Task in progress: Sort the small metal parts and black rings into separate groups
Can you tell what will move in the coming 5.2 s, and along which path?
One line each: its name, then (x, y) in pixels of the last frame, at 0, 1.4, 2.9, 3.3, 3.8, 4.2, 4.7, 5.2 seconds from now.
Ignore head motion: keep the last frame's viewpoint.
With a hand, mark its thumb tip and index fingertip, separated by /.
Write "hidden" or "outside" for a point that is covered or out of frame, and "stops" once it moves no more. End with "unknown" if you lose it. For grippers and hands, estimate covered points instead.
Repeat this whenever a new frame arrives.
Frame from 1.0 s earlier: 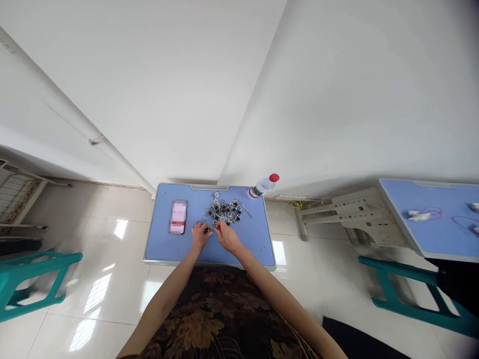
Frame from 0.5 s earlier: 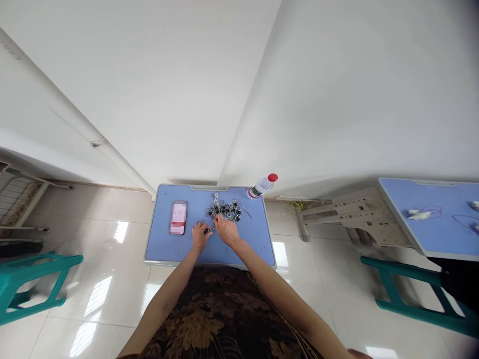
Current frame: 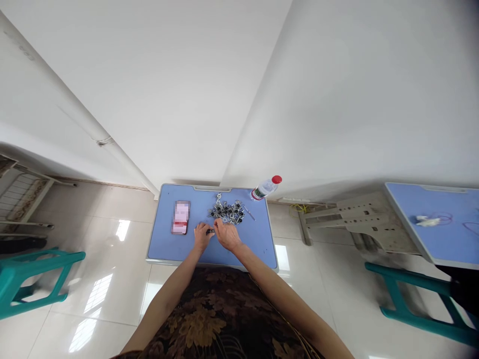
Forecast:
right hand: (215, 226)/(214, 226) (222, 231)/(218, 230) (225, 229)/(223, 229) (224, 231)/(222, 231) (219, 228)/(218, 229) (218, 230)/(217, 231) (217, 230)/(215, 231) (215, 229)/(213, 228)

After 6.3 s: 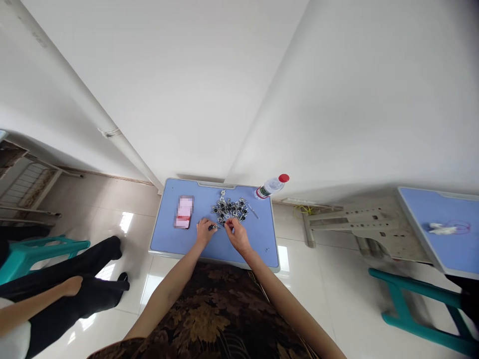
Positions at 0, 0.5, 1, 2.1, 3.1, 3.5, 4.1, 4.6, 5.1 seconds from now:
right hand: (226, 224)/(225, 225) (226, 221)/(225, 221) (221, 226)/(217, 227) (224, 218)/(222, 220) (225, 226)/(222, 227) (221, 229)/(219, 230) (217, 227)/(216, 221) (223, 222)/(220, 225) (223, 219)/(220, 215)

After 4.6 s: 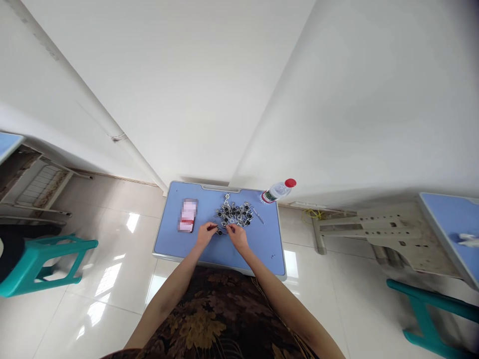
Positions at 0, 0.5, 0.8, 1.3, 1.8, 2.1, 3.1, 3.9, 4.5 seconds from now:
left hand: (218, 228)/(218, 227) (218, 226)/(219, 224) (222, 228)/(222, 228) (223, 238)/(220, 237) (223, 239)/(220, 240) (224, 243)/(221, 243) (234, 243)/(229, 243) (239, 236)/(233, 236) (221, 227)/(217, 225)
right hand: (227, 226)/(224, 229) (227, 223)/(224, 219) (223, 230)/(218, 226) (221, 239)/(217, 237) (223, 243)/(220, 244) (224, 245)/(222, 247) (234, 247)/(232, 248) (240, 244)/(239, 246) (236, 225)/(232, 227)

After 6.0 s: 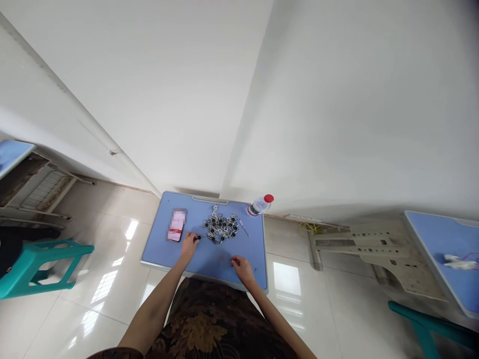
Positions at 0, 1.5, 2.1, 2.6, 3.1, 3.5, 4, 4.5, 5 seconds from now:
round silver and black fitting: (215, 207) (206, 212) (201, 243) stops
thin metal hand tool: hidden hidden (221, 257) (216, 264) (210, 253) (206, 244) stops
left hand: (197, 241)/(198, 240) (208, 215)/(209, 211) (199, 247)/(202, 237) (201, 246)/(203, 243) stops
right hand: (232, 261)/(227, 261) (241, 278)/(236, 278) (221, 258)/(220, 250) (227, 242)/(224, 251) unknown

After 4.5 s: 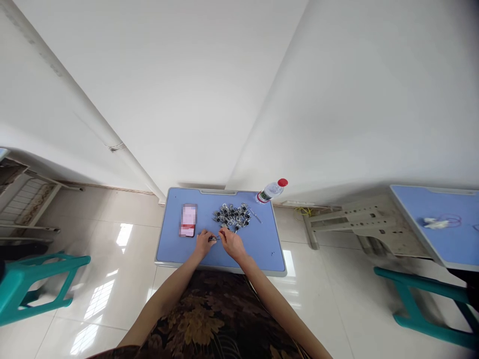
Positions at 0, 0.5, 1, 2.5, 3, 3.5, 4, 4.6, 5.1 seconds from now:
right hand: (220, 233)/(218, 234) (219, 235)/(217, 237) (219, 232)/(217, 232) (221, 234)/(218, 231) (220, 235)/(219, 236) (221, 237)/(220, 237) (223, 241)/(221, 240) (221, 244)/(219, 244) (222, 245)/(220, 244)

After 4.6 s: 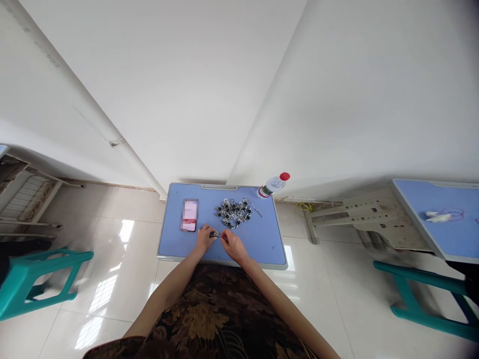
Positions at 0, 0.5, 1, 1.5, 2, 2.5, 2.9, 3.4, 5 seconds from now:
thin metal hand tool: (220, 235) (220, 237) (220, 237) (219, 234) (219, 234) (219, 234) (219, 235) (219, 238) (261, 243)
right hand: (223, 238)/(221, 238) (223, 239)/(222, 239) (222, 238)/(220, 238) (219, 235)/(216, 236) (219, 237)/(217, 236) (219, 235)/(218, 234) (220, 236)/(218, 234) (218, 238)/(218, 239) (264, 227)/(264, 227)

